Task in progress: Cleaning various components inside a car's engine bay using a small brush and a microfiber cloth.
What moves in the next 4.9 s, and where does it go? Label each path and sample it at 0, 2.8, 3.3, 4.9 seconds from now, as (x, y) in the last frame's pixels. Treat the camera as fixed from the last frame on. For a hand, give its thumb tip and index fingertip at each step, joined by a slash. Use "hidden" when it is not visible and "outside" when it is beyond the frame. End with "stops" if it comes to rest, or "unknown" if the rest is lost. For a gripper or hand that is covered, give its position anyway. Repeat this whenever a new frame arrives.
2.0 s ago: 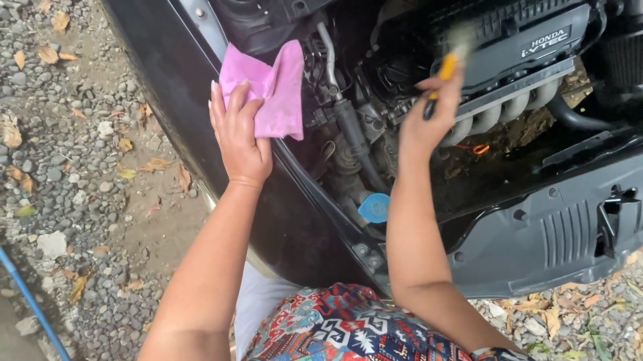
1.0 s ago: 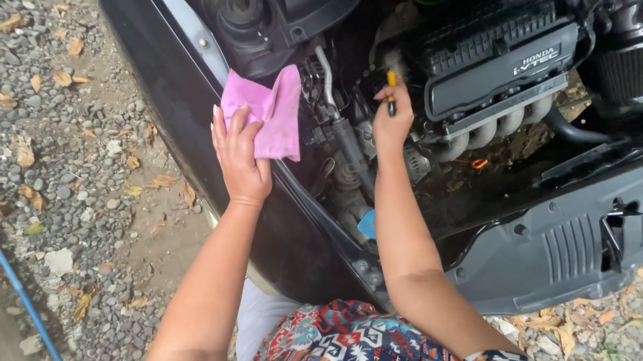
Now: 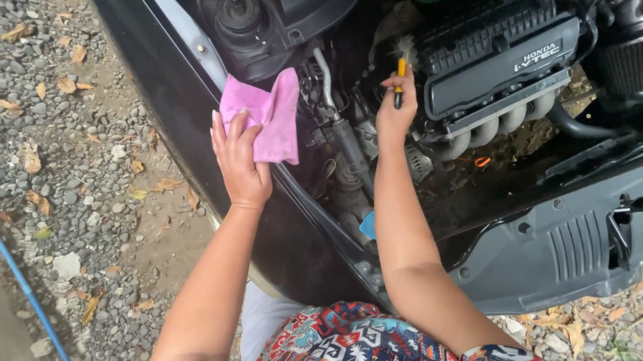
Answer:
small brush with yellow and black handle: (402, 68) hidden outside hidden
right hand: (393, 89)/(384, 87) outside outside unknown

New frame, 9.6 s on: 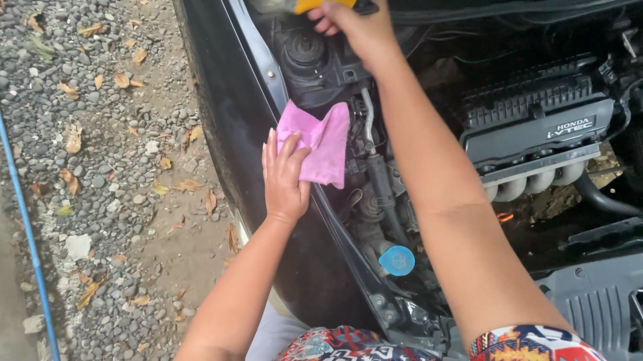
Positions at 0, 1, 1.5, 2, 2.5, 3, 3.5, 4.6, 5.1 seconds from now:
small brush with yellow and black handle: (309, 5) (361, 24) (356, 32) (351, 40) (347, 48) (351, 78) (284, 22) (285, 44) (321, 50)
right hand: (332, 2)/(327, 7) (380, 22)/(384, 32) outside outside (365, 43)/(365, 47) (361, 52)/(361, 63) (281, 18)/(283, 20) (291, 30)/(291, 39) (320, 7)/(332, 30)

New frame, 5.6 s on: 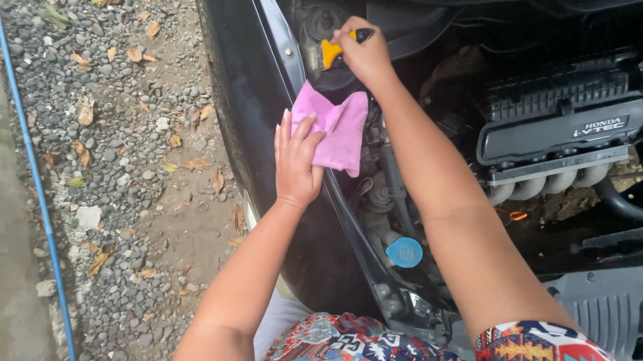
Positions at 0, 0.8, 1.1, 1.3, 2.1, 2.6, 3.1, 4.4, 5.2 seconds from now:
small brush with yellow and black handle: (331, 52) (349, 46) (374, 70) (366, 72) (420, 143) (400, 160) (372, 163) (463, 123) (444, 153)
left hand: (318, 154)/(323, 135) (324, 162)/(323, 150) (329, 167)/(323, 159) (330, 167)/(325, 156) (321, 160)/(317, 133) (317, 157)/(318, 134) (319, 158)/(318, 134) (321, 156)/(316, 135) (316, 156)/(316, 133)
right hand: (336, 30)/(337, 43) (355, 38)/(358, 48) (379, 50)/(384, 60) (373, 69)/(375, 76) (435, 122)/(435, 133) (407, 158)/(407, 159) (366, 160)/(368, 156) (472, 124)/(469, 129) (465, 141)/(466, 147)

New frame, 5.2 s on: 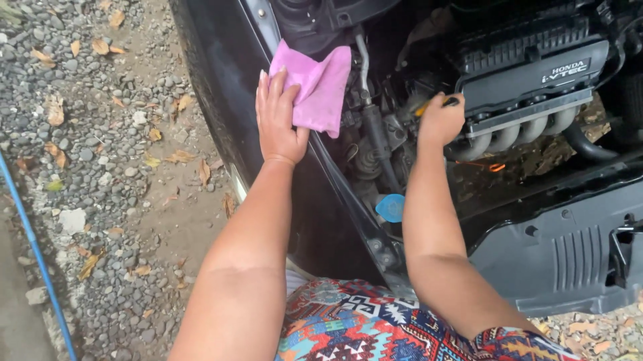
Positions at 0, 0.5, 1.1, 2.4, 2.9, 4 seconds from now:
small brush with yellow and black handle: (423, 107) (430, 101) (403, 99) (413, 47) (417, 52) (401, 60)
right hand: (442, 93)/(444, 99) (458, 96)/(450, 97) (417, 87)/(415, 95) (424, 39)/(429, 42) (426, 31)/(436, 36) (408, 48)/(419, 50)

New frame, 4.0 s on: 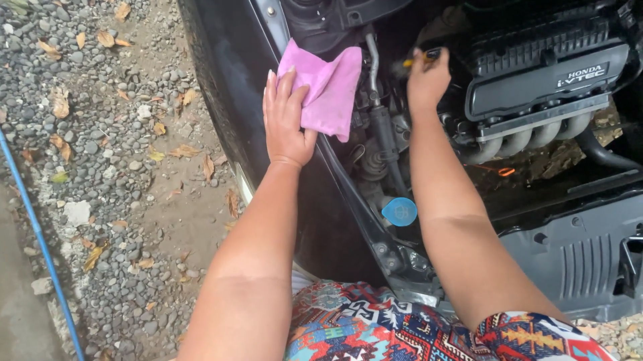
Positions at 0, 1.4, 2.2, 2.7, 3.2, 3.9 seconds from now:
small brush with yellow and black handle: (412, 62) (474, 81) (464, 86) (417, 139) (416, 165) (414, 130)
right hand: (420, 49)/(431, 52) (513, 79)/(495, 89) (474, 93)/(460, 90) (436, 127)/(425, 131) (430, 160)/(423, 159) (435, 130)/(422, 130)

